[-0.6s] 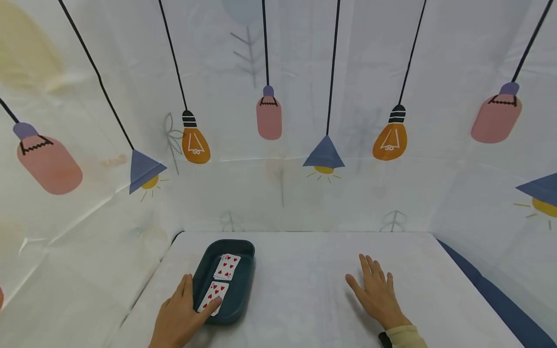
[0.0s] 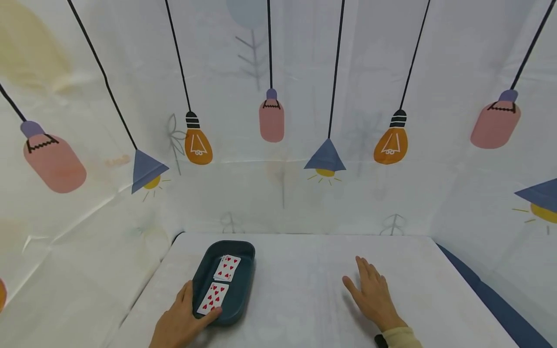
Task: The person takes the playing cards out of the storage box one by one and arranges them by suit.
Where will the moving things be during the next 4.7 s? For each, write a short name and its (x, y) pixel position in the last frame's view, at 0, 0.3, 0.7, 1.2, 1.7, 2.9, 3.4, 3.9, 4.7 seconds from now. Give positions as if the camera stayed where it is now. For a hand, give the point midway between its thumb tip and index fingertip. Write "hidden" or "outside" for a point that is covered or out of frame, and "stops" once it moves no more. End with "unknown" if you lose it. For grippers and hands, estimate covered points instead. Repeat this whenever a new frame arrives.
right hand: (355, 271) (348, 267) (333, 264) (318, 259) (299, 250) (246, 256) (233, 257) (229, 258) (225, 264)

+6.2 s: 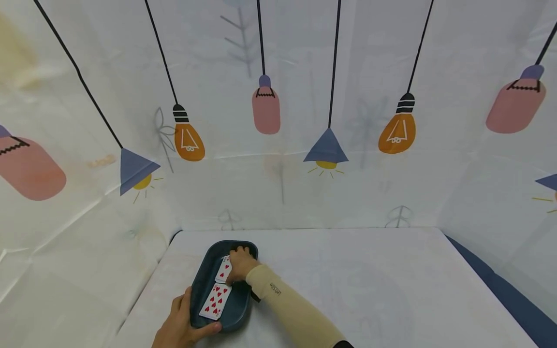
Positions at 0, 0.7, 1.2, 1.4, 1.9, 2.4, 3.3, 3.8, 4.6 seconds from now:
six of hearts playing card: (227, 270) (226, 268) (224, 266) (224, 266) (223, 264) (223, 264) (227, 262) (236, 258) (254, 255)
right hand: (227, 275) (225, 273) (224, 271) (223, 271) (222, 268) (222, 267) (226, 265) (234, 259) (251, 258)

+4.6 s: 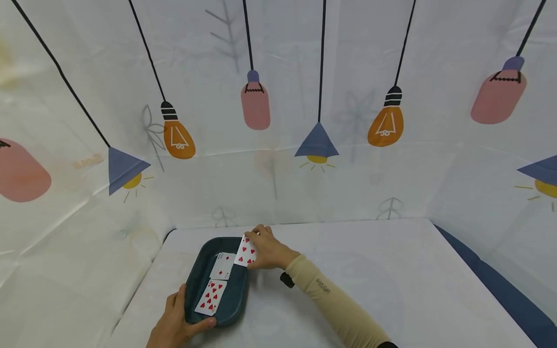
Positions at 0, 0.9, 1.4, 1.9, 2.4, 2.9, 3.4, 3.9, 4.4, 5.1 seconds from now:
six of hearts playing card: (246, 251) (267, 255) (276, 259) (283, 266) stops
right hand: (245, 254) (266, 258) (275, 263) (282, 270) (283, 273) (282, 273) (276, 262) (266, 250) (254, 250) (237, 256)

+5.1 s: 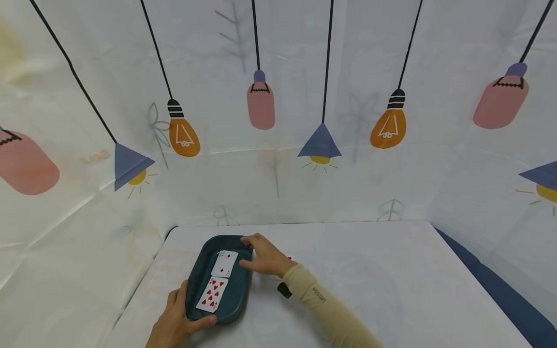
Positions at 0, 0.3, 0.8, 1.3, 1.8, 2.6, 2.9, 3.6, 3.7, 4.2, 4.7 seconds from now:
right hand: (239, 254) (235, 255) (229, 256) (226, 256) (224, 259) (223, 261) stops

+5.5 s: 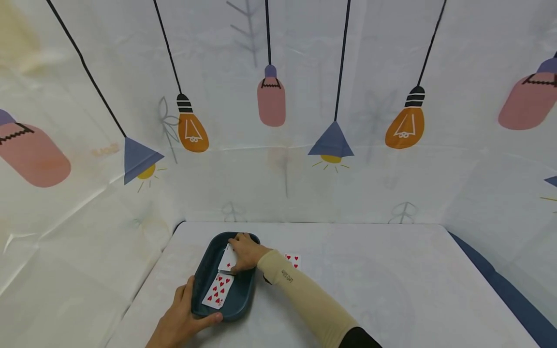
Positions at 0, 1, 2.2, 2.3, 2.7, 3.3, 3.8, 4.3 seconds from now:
two of diamonds playing card: (230, 258) (228, 256) (241, 252) (243, 251) (255, 254) (278, 259) (296, 263) (308, 267)
right hand: (228, 260) (226, 257) (241, 251) (242, 251) (254, 254) (277, 260) (297, 265) (310, 268)

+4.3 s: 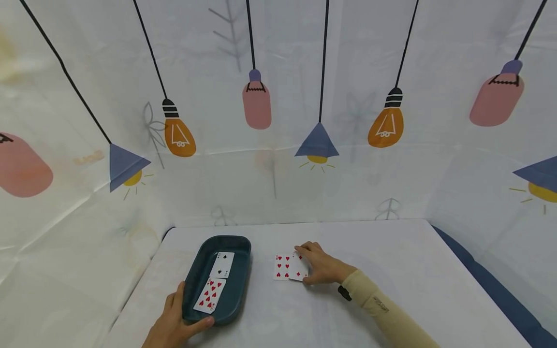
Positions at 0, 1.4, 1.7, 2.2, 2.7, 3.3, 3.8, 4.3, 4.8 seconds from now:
two of diamonds playing card: (298, 266) (310, 267) stops
right hand: (300, 267) (308, 266) (299, 261) (283, 260) (272, 258) (255, 259) (243, 252) (235, 249) (226, 249)

